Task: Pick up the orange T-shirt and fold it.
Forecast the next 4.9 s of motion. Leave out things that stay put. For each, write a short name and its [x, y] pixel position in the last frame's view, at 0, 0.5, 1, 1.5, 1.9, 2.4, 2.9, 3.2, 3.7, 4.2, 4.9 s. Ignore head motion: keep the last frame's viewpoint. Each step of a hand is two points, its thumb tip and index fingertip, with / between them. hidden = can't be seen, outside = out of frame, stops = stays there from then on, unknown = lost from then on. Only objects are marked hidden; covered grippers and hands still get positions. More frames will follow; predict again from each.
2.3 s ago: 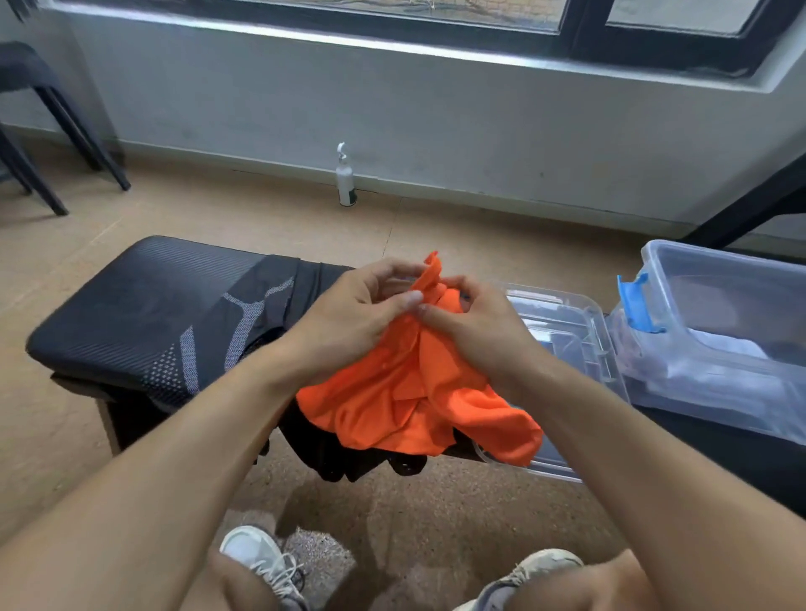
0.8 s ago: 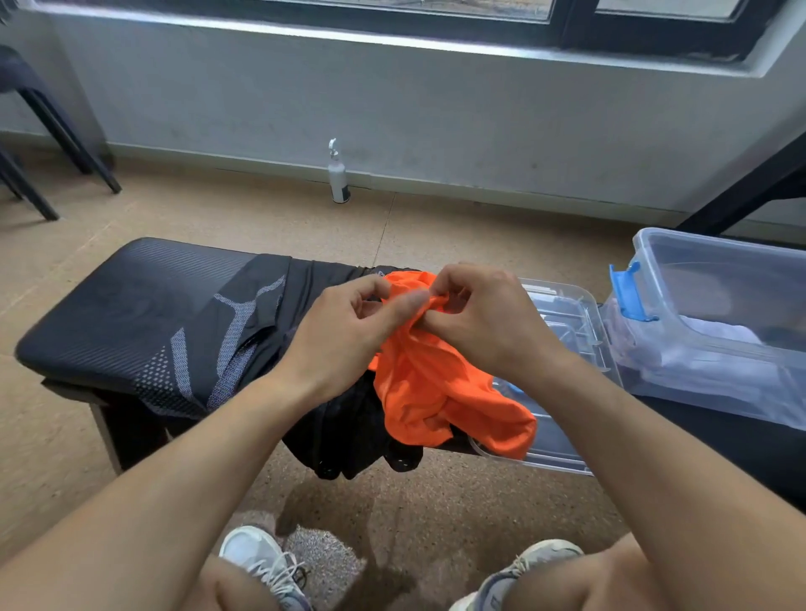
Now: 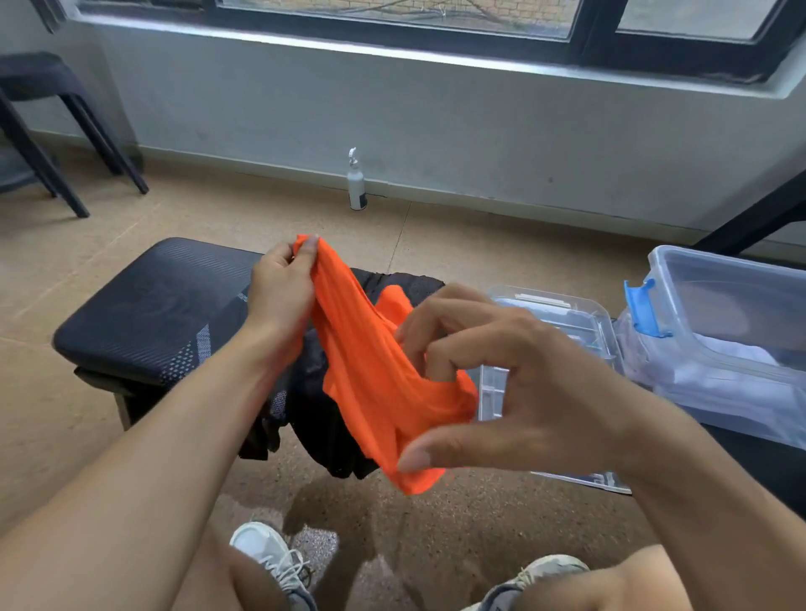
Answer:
orange T-shirt: [384, 372] [398, 342] [397, 300] [407, 251] [407, 255] [451, 329] [516, 123] [448, 389] [443, 427] [434, 405] [426, 368]
left hand: [316, 227]/[327, 258] [281, 233]/[295, 260] [274, 118]/[295, 142] outside outside outside/[281, 13] [258, 52]/[280, 54] [293, 406]/[299, 407] [271, 468]/[271, 470] [288, 365]/[291, 371] [338, 290]/[341, 287]
right hand: [402, 460]/[460, 414] [512, 281]/[507, 290] [590, 233]/[600, 231] [699, 60]/[722, 15] outside outside [771, 62]/[752, 24] [596, 453]/[642, 443] [586, 533]/[597, 523] [556, 393]/[558, 385] [530, 301]/[532, 306]

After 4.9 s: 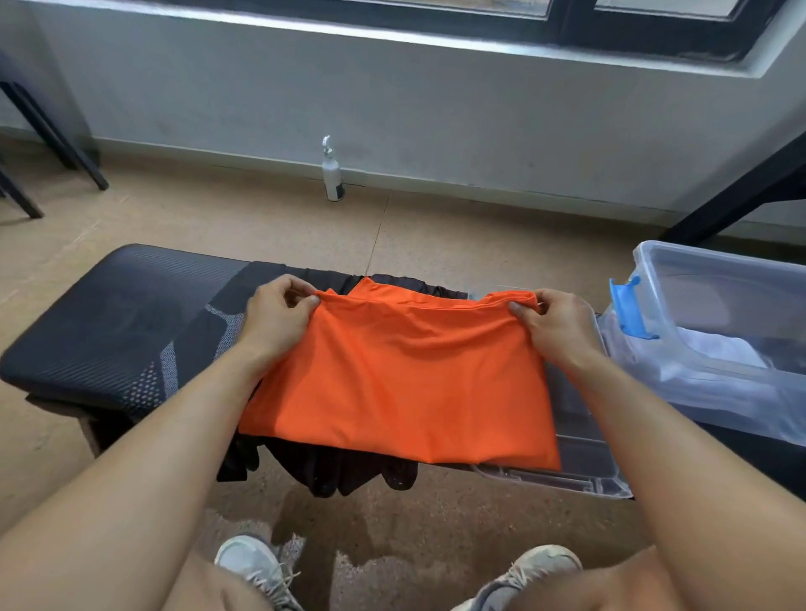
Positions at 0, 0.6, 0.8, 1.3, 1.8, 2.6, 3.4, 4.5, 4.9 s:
orange T-shirt: [409, 375] [426, 378] [425, 374] [433, 387] [380, 395] [373, 364] [384, 356] [400, 354] [396, 408]
left hand: [313, 297]/[316, 294] [369, 303]/[365, 297] [399, 347]/[400, 334] [412, 313]/[422, 318] [370, 332]/[363, 309] [334, 293]/[319, 266] [372, 422]/[398, 353] [368, 321]/[358, 313] [379, 345]/[359, 348]
right hand: [514, 301]/[516, 306] [495, 316]/[508, 327] [508, 294]/[515, 295] [482, 283]/[488, 275] [356, 381]/[364, 339] [349, 472]/[342, 405] [407, 354]/[409, 353] [435, 359]/[443, 334] [444, 365]/[442, 356]

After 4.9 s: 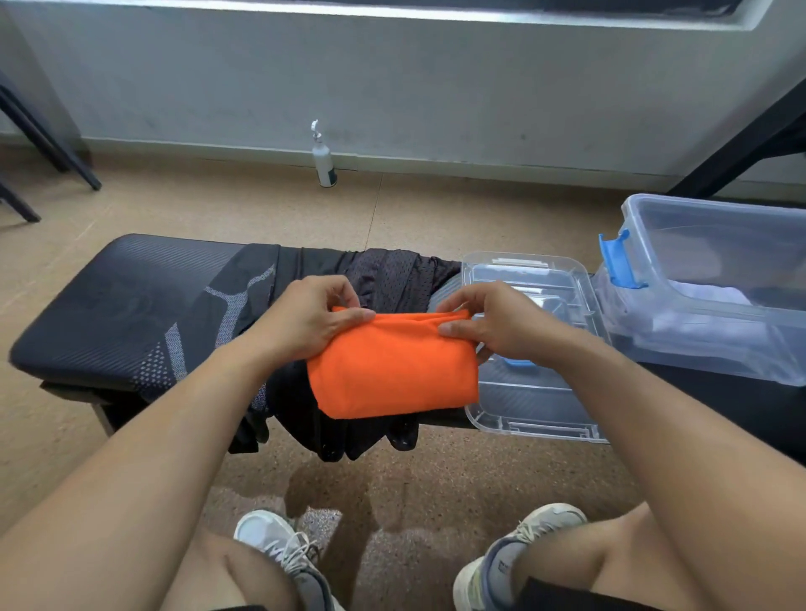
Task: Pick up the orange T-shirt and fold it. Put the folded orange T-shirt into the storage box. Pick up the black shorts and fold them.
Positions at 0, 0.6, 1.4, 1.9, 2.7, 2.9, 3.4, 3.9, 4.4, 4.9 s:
orange T-shirt: [394, 365] [384, 388] [438, 351] outside [757, 276] [731, 314] [743, 320] [737, 332] stops
black mesh shorts: [384, 292] [384, 292] [384, 292] [384, 292] [384, 292] [384, 292] [384, 292] [384, 292] [325, 359] [329, 371]
left hand: [375, 311]/[357, 316] [364, 367]/[351, 354] [417, 340]/[413, 321] [614, 255]/[648, 207] [639, 280]/[648, 224] [629, 283]/[633, 227] [584, 287]/[579, 237] [391, 315]/[384, 278] [325, 289]/[320, 295] [391, 353]/[342, 316]
right hand: [441, 328]/[438, 319] [399, 378]/[403, 334] [441, 343]/[431, 306] [751, 224]/[751, 188] [744, 264]/[720, 270] [717, 286]/[709, 280] [669, 300]/[651, 284] [421, 310]/[417, 301] [381, 323]/[380, 322] [380, 296]/[384, 294]

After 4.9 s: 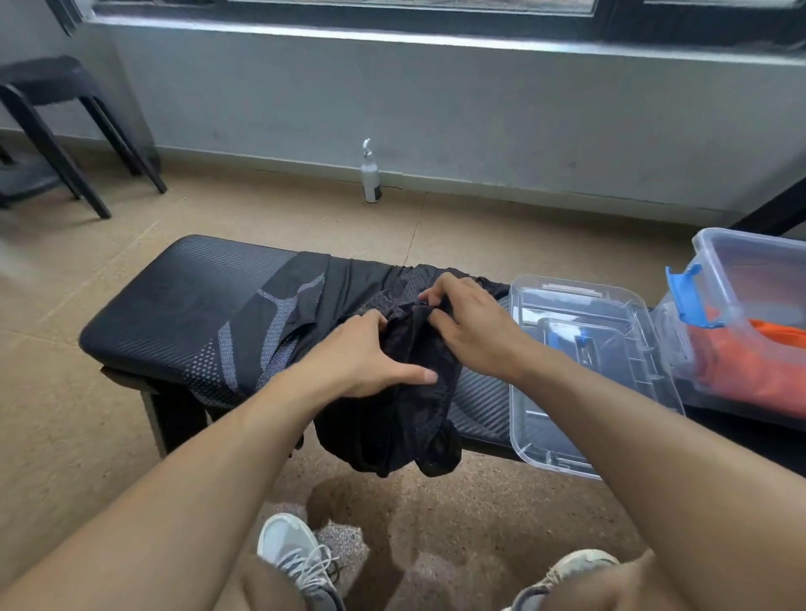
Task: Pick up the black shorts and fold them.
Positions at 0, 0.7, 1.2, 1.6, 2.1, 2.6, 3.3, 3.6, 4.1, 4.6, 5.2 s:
black mesh shorts: [397, 384] [386, 378] [457, 384] [453, 389] [445, 399] [461, 375] [435, 397] [453, 408] [432, 406] [395, 414] [429, 376]
left hand: [439, 372]/[388, 329] [328, 304]/[339, 283] [331, 281]/[336, 278] [436, 278]/[428, 313] [422, 269]/[424, 280] [381, 258]/[381, 270] [452, 249]/[454, 293] [477, 271]/[488, 320] [414, 248]/[427, 283] [325, 239]/[339, 275] [336, 247]/[347, 268]
right hand: [430, 312]/[435, 311] [420, 365]/[453, 352] [555, 239]/[541, 226] [467, 296]/[463, 286] [458, 353]/[454, 330] [599, 307]/[548, 293] [516, 309]/[478, 298] [466, 306]/[493, 321] [438, 362]/[461, 364] [460, 429]/[476, 420] [554, 358]/[544, 307]

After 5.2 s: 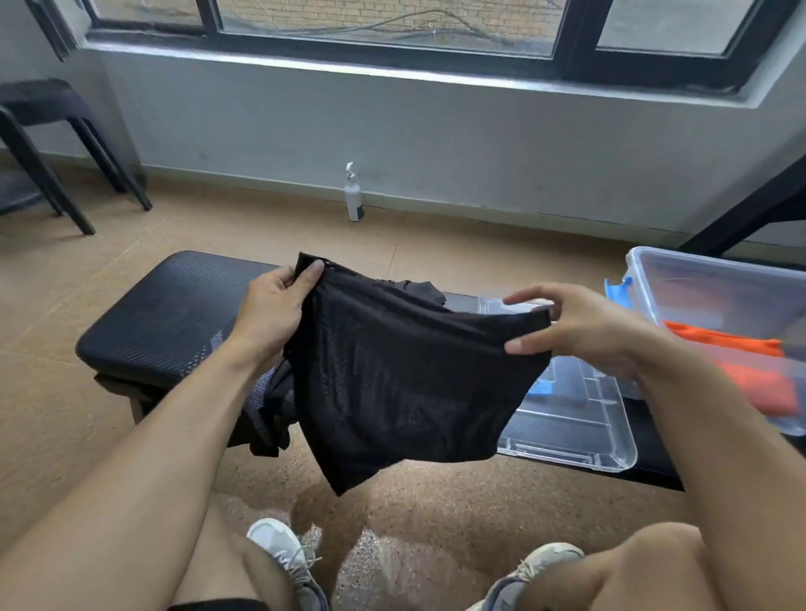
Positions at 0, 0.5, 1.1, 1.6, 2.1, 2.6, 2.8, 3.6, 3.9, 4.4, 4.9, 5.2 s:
black mesh shorts: [403, 372] [432, 343] [431, 124] [419, 385] [410, 412] [413, 366] [417, 365] [431, 367] [445, 368] [428, 381] [417, 376] [419, 383]
left hand: [322, 261]/[332, 279] [329, 156]/[345, 172] outside [321, 405]/[323, 429] [305, 395]/[303, 427] [348, 279]/[338, 300] [349, 277]/[341, 297] [433, 308]/[427, 314] [512, 362]/[501, 344] [397, 360]/[415, 339] [384, 345]/[382, 334] [400, 329]/[384, 343]
right hand: [507, 354]/[500, 312] [546, 195]/[542, 177] [611, 33]/outside [559, 497]/[568, 477] [534, 462]/[539, 449] [487, 306]/[499, 301] [485, 303]/[495, 299] [474, 297]/[473, 295] [472, 297]/[482, 295] [430, 295]/[441, 293] [422, 395]/[476, 392] [391, 383]/[422, 387]

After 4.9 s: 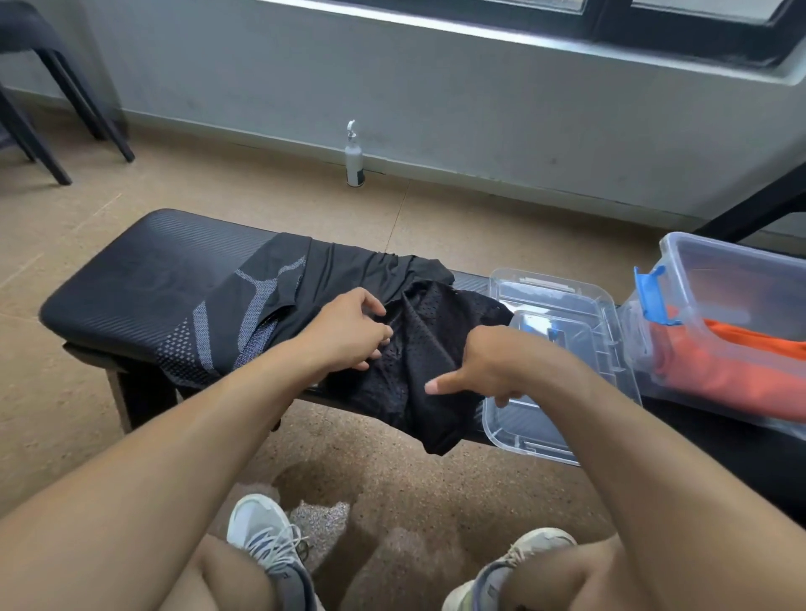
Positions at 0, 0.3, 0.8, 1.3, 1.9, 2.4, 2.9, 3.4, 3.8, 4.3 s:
black mesh shorts: [422, 365] [425, 374] [411, 362] [387, 354] [428, 345] [383, 357] [402, 376] [432, 371] [466, 323] [649, 321]
left hand: [387, 328]/[384, 316] [406, 313]/[387, 326] [354, 363]/[355, 341] [345, 335]/[330, 319] [372, 308]/[372, 298] [386, 295]/[369, 309] [371, 327]/[365, 280] [426, 362]/[408, 344] [459, 307]/[434, 301] [652, 301]/[614, 284]
right hand: [427, 387]/[486, 386] [394, 373]/[428, 380] [445, 326]/[456, 305] [414, 315]/[449, 303] [451, 285]/[467, 270] [368, 393]/[376, 359] [405, 392]/[455, 370] [441, 361]/[454, 316] [516, 321]/[518, 306] [704, 299]/[733, 277]

